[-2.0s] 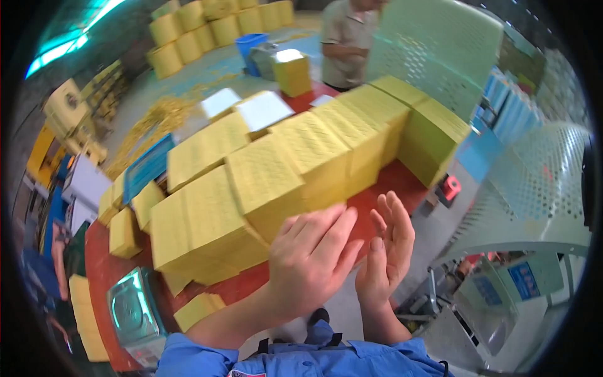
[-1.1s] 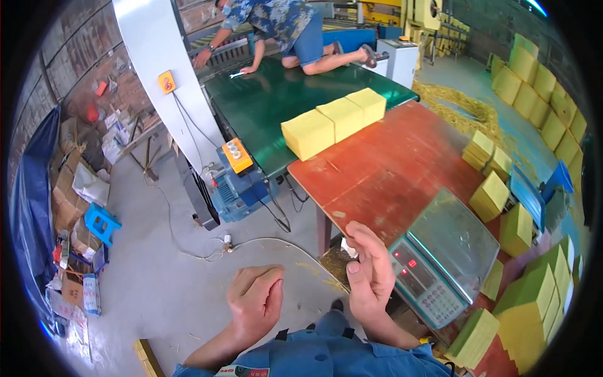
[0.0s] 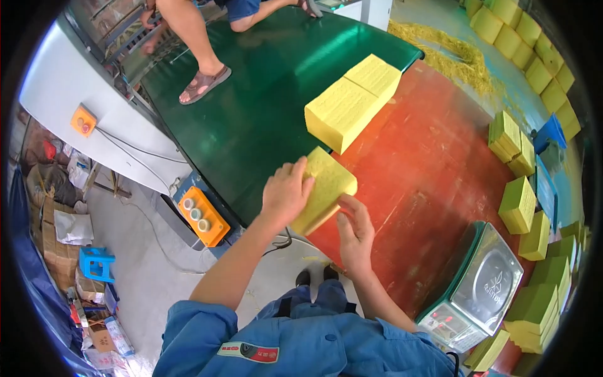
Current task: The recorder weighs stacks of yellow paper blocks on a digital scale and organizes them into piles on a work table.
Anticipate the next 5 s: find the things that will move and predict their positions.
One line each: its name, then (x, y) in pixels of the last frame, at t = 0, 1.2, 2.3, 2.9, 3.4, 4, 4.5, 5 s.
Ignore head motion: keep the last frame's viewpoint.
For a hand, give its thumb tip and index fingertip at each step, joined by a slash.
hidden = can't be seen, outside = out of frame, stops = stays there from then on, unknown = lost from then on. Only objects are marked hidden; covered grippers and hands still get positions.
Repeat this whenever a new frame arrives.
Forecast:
yellow paper stack: (322, 189) (488, 315) (504, 287) stops
yellow paper stack: (339, 114) (339, 114) (339, 114) (339, 114) (357, 165) (390, 270) (369, 275) (358, 315)
left hand: (308, 180)/(300, 159) (478, 294)/(487, 270) (386, 230)/(389, 206) (330, 99)/(333, 106) (342, 163)/(339, 159) (354, 256)/(346, 232) (337, 272)/(346, 265) (341, 301)/(353, 275)
right hand: (340, 217)/(344, 199) (488, 363)/(494, 343) (433, 269)/(445, 244) (350, 118)/(372, 110) (367, 180)/(388, 161) (413, 275)/(439, 253) (394, 285)/(406, 279) (408, 277)/(394, 262)

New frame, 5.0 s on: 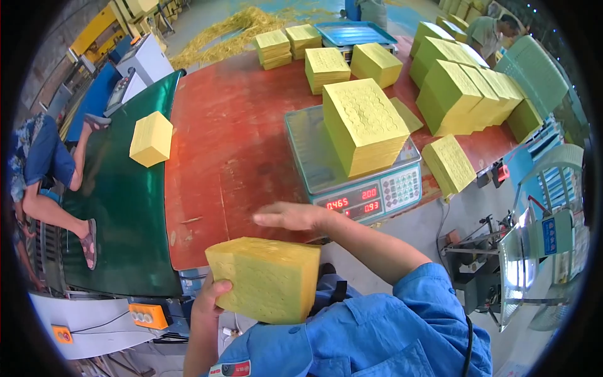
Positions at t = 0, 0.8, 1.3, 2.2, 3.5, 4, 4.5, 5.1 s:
yellow paper stack: (265, 279) (336, 195) (366, 80) (367, 85) (391, 89) stops
left hand: (224, 282)/(234, 258) (256, 228)/(276, 191) (342, 54)/(336, 68) (350, 68)/(337, 76) (337, 185)/(331, 157) (316, 231)/(319, 203) (363, 206)/(371, 190) (356, 100)/(359, 82)
right hand: (254, 221)/(253, 220) (366, 177)/(330, 176) (385, 59)/(367, 69) (382, 75)/(367, 83) (429, 151)/(410, 134) (441, 207)/(423, 192) (442, 197)/(422, 181) (410, 94)/(412, 78)

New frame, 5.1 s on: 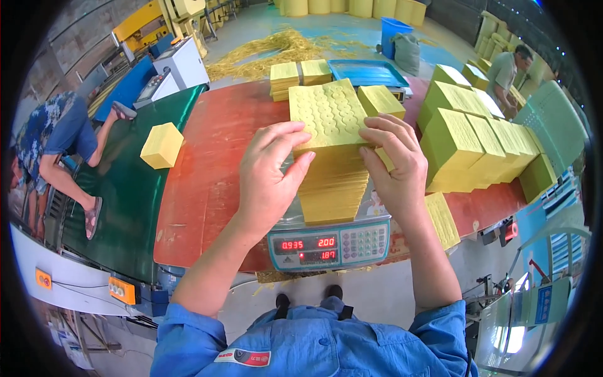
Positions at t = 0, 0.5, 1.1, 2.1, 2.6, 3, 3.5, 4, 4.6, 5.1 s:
yellow paper stack: (332, 201) (332, 201) (332, 201) (332, 201) (332, 201) (332, 201) (332, 201) (332, 201) (335, 205) (313, 241)
yellow paper stack: (330, 139) (330, 139) (330, 139) (330, 139) (330, 139) (330, 139) (330, 139) (330, 139) (337, 139) (339, 173)
thin bunch of embossed yellow sheets: (327, 115) (326, 112) (341, 174) (436, 231) (431, 225) (429, 224) (438, 222) stops
left hand: (303, 154)/(305, 137) (302, 147)/(307, 136) (315, 231)/(315, 220) (420, 252)/(419, 261) (421, 247)/(418, 254) (416, 248)/(413, 251) (398, 253)/(396, 255) (268, 245)/(270, 248) (310, 113)/(318, 123) (310, 154)/(323, 161)
right hand: (368, 151)/(369, 133) (365, 142)/(365, 132) (403, 193)/(393, 171) (457, 242)/(454, 236) (449, 232)/(449, 223) (449, 233)/(450, 221) (430, 238)/(429, 226) (359, 241)/(354, 227) (360, 147)/(350, 142) (371, 193)/(368, 180)

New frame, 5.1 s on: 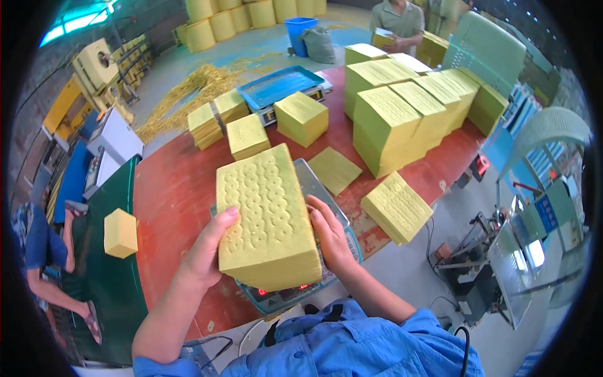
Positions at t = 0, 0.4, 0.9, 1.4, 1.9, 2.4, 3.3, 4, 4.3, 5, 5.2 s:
yellow paper stack: (282, 279) (285, 265) (371, 250) (461, 170) (485, 143) (482, 133) (485, 128) (494, 118) stops
yellow paper stack: (267, 217) (258, 213) (339, 216) (462, 151) (490, 118) (486, 107) (488, 104) (495, 97) stops
left hand: (232, 210)/(253, 205) (226, 201)/(245, 198) (295, 220)/(316, 203) (460, 145)/(454, 152) (485, 124)/(477, 135) (486, 108)/(476, 119) (487, 105)/(483, 102) (494, 113)/(492, 112) (494, 112)/(493, 112) (495, 114)/(493, 109) (499, 122)/(497, 110)
right hand: (316, 211)/(309, 198) (319, 255)/(304, 258) (385, 249)/(365, 235) (465, 183)/(453, 181) (481, 171)/(485, 167) (476, 148)/(485, 141) (477, 149)/(484, 140) (491, 129)/(499, 118) (492, 125)/(499, 114) (490, 126)/(498, 115) (490, 129)/(498, 119)

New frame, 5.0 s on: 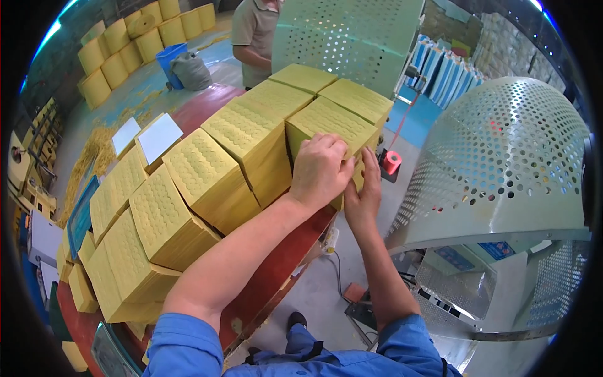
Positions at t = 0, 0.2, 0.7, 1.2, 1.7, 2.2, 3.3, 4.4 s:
yellow paper stack: hidden hidden hidden hidden hidden hidden (83, 359) outside
left hand: (348, 161)/(344, 150) (354, 183)/(347, 156) outside unknown
right hand: (348, 179)/(364, 150) (344, 192)/(363, 165) (207, 369)/(186, 345) unknown

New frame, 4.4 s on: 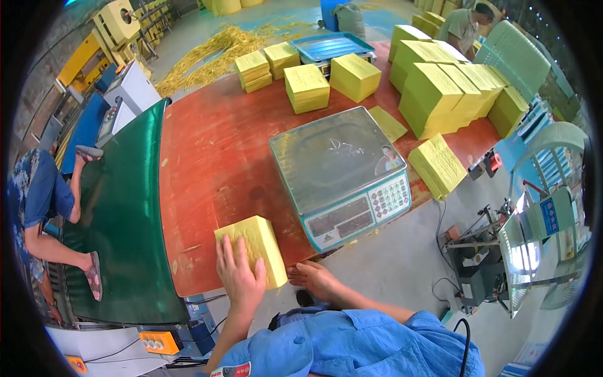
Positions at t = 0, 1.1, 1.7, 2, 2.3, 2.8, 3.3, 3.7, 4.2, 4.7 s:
yellow paper stack: (252, 252) (355, 183) (344, 138) (346, 134) stops
left hand: (258, 263)/(237, 239) (332, 207)/(317, 174) (311, 163)/(303, 154) (330, 162)/(322, 145) (315, 136)/(310, 119) (295, 89)/(285, 92) (298, 90)/(296, 100) (301, 85)/(299, 101) (304, 81)/(302, 98) (305, 79)/(298, 94)
right hand: (297, 264)/(289, 264) (398, 198)/(394, 186) (345, 156)/(335, 137) (351, 158)/(340, 136) (350, 128)/(343, 106) (319, 82)/(323, 80) (320, 88)/(319, 98) (324, 89)/(321, 97) (328, 88)/(324, 96) (334, 87)/(329, 95)

